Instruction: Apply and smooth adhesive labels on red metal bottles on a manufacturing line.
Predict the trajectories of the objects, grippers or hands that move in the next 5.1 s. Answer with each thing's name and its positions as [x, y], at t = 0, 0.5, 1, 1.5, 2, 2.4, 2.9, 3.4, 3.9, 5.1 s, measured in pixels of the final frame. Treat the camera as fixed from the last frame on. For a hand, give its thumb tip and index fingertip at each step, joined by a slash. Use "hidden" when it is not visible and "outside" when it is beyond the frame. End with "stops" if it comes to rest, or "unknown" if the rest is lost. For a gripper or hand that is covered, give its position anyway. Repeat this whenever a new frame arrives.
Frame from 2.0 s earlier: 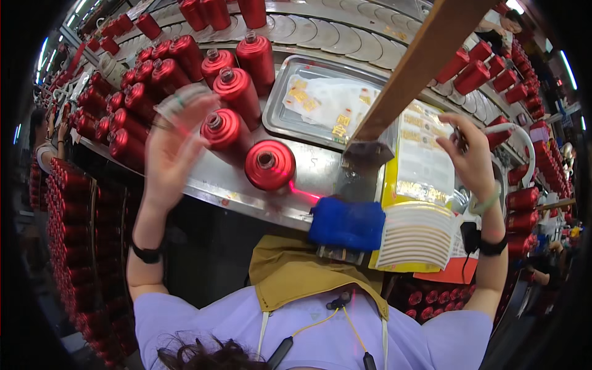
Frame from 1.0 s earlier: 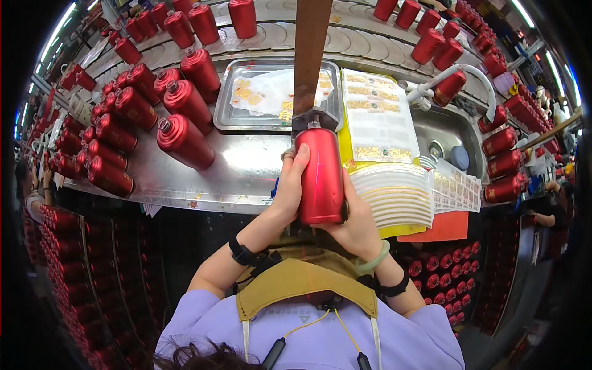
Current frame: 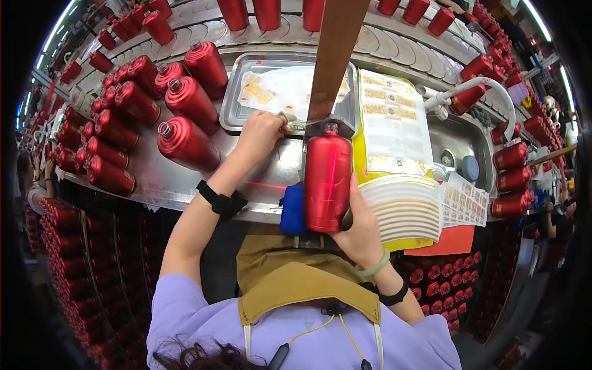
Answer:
gold Chinese character label: [297, 122] [312, 137] [334, 168] [329, 170] stops
dark green scraper card: [348, 218] [358, 185] [368, 150] [359, 145] [360, 146] [360, 147] [370, 187] [364, 194] [363, 193] [365, 176]
left hand: [280, 135]/[280, 130] [302, 155]/[307, 138] [331, 185]/[294, 144] [338, 191]/[312, 149] [335, 186]/[310, 149] unknown
right hand: [323, 224]/[351, 174] [334, 240]/[349, 180] [339, 144]/[344, 133] [328, 147]/[338, 139] [329, 144]/[337, 141] [331, 143]/[339, 142] [344, 182]/[355, 155] [336, 193]/[349, 162] [334, 190]/[350, 162] [336, 168]/[350, 145]

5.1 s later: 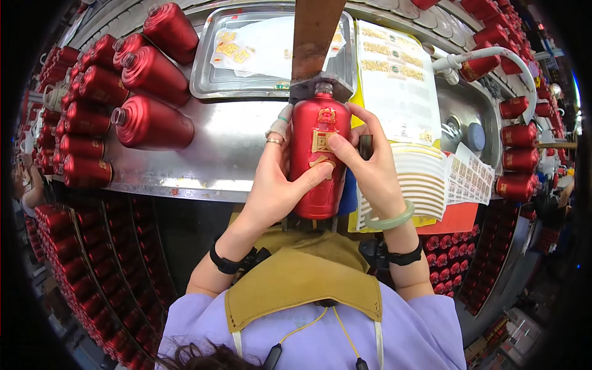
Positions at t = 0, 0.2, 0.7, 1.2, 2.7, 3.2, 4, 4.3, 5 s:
dark green scraper card: [365, 147] [367, 146] [367, 144] [365, 107] [362, 151] [330, 132] [360, 145] [374, 136] [353, 108]
left hand: [329, 163]/[296, 108] [324, 157]/[295, 109] [317, 141]/[296, 105] [322, 145]/[295, 105] [314, 155]/[296, 116] [289, 142]/[293, 117] [318, 163]/[291, 120] [317, 163]/[293, 118] [298, 114]/[308, 86]
right hand: [329, 138]/[346, 108] [329, 139]/[346, 110] [334, 138]/[345, 110] [339, 104]/[351, 85] [355, 149]/[361, 117] [344, 163]/[328, 152] [356, 151]/[372, 126] [370, 143]/[380, 124] [373, 127]/[362, 104]

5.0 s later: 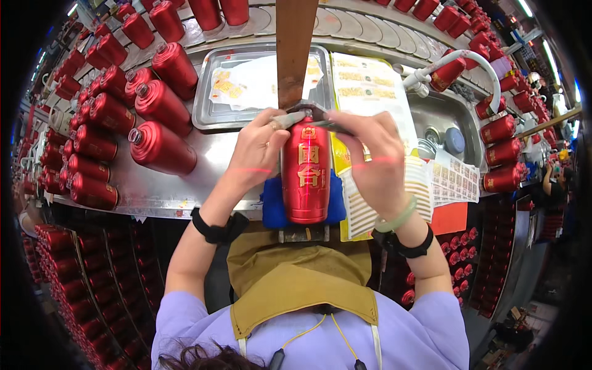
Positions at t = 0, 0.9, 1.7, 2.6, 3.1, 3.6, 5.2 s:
red metal bottle: [306, 170] [303, 167] [307, 167] [299, 154] [294, 138] [284, 173] [305, 171]
gold Chinese character label: [309, 156] [305, 154] [303, 155] [296, 151] [284, 135] [276, 160] [305, 157]
gold band label with green seal: [367, 92] [367, 92] [367, 92] [367, 92] [367, 92] hidden [383, 111]
dark green scraper card: [328, 126] [340, 150] [356, 145] hidden hidden hidden hidden
left hand: [286, 137]/[294, 115] [303, 218]/[290, 160] [315, 214]/[311, 163] [219, 141]/[252, 132] [227, 132]/[248, 129] [212, 144]/[240, 135] [316, 184]/[289, 150]
right hand: [347, 139]/[335, 121] [338, 154]/[344, 135] [359, 142]/[364, 125] [288, 197]/[281, 192] [263, 175]/[266, 172] [274, 140]/[277, 137] [401, 119]/[409, 116]

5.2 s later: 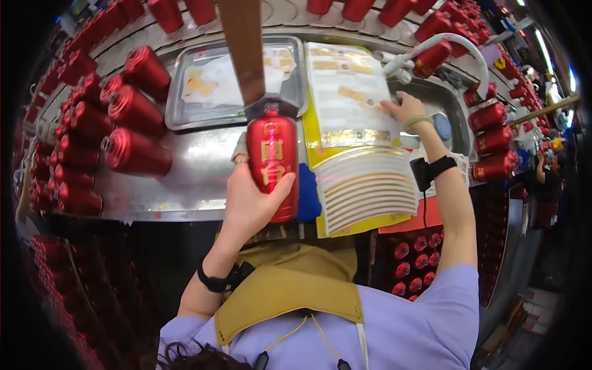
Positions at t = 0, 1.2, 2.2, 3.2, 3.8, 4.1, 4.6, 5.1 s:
gold band label with green seal: [363, 99] [282, 191] stops
left hand: [286, 179]/[257, 146] [257, 188]/[251, 167] [255, 190]/[249, 168] stops
right hand: [382, 107]/[391, 102] [302, 196]/[312, 196] [301, 186]/[302, 190] [301, 185]/[300, 189] [301, 185]/[300, 188] [300, 187]/[301, 189] [302, 185]/[304, 187] [318, 185]/[320, 174]

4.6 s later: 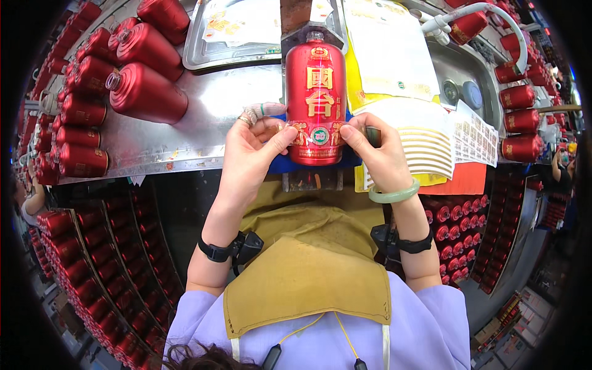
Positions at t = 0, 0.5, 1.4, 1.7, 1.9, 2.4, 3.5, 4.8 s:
gold Chinese character label: [320, 81] [320, 81] [296, 83] [290, 83] hidden hidden [326, 84] hidden
gold band label with green seal: [319, 136] [320, 138] [319, 135] [313, 134] [305, 134] [314, 134] stops
dark green scraper card: [372, 137] [372, 137] [374, 136] [375, 136] hidden hidden [344, 141] [346, 143]
left hand: [291, 130]/[283, 108] [289, 131]/[279, 110] [310, 159]/[290, 117] [306, 157]/[291, 119] [304, 157]/[287, 121] [315, 163]/[306, 123] [306, 150]/[283, 95] [304, 157]/[292, 115]
right hand: [343, 129]/[344, 132] [360, 131]/[362, 120] [319, 165]/[346, 97] [339, 135]/[351, 109] [326, 132]/[340, 107] [334, 130]/[340, 105] [354, 133]/[357, 120] [347, 130]/[351, 118]

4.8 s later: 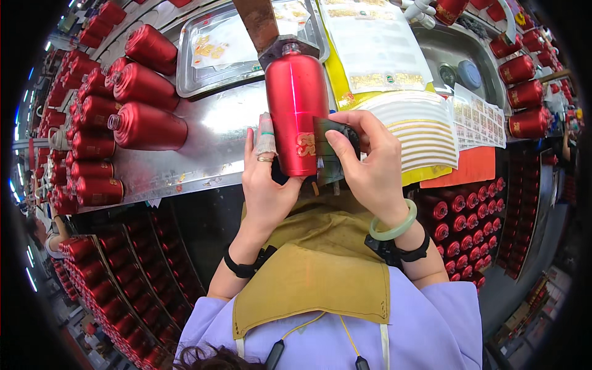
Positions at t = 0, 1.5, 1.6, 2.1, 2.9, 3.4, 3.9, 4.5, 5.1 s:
gold Chinese character label: hidden [319, 79] [317, 83] [303, 114] [303, 92] [301, 92] [285, 94] [267, 98] hidden
gold band label with green seal: [306, 145] [289, 145] [291, 147] [305, 147] [308, 144] [301, 142] [294, 146] [284, 150] [294, 145]
dark green scraper card: [334, 148] [301, 98] [298, 97] [282, 96] [372, 139] [368, 131] [305, 145] [296, 152] [305, 187]
left hand: [300, 166]/[281, 128] [301, 165]/[257, 123] [303, 163]/[259, 122] [293, 168]/[272, 126] [315, 176]/[327, 153] [302, 166]/[301, 134] [299, 165]/[271, 129] [300, 162]/[266, 124] [293, 165]/[265, 124]
right hand: [333, 135]/[336, 122] [322, 127]/[310, 122] [306, 171]/[288, 172] [307, 104]/[298, 97] [381, 131]/[388, 116] [376, 122]/[382, 101] [331, 147]/[316, 141] [325, 152]/[312, 146] [338, 177]/[320, 175]

